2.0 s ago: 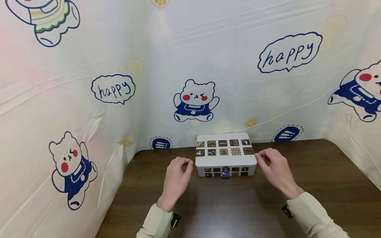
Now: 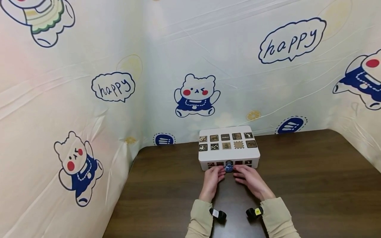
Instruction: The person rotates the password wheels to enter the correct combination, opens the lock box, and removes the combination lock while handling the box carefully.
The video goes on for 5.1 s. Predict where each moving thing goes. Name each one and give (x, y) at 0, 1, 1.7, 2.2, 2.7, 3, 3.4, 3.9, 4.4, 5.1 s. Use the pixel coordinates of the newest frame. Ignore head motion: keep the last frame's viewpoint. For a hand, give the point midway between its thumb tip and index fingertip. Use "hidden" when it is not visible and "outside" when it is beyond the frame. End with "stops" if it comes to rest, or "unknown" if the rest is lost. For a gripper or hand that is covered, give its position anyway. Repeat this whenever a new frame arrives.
left hand: (217, 168) (224, 169) (223, 170) (224, 170) stops

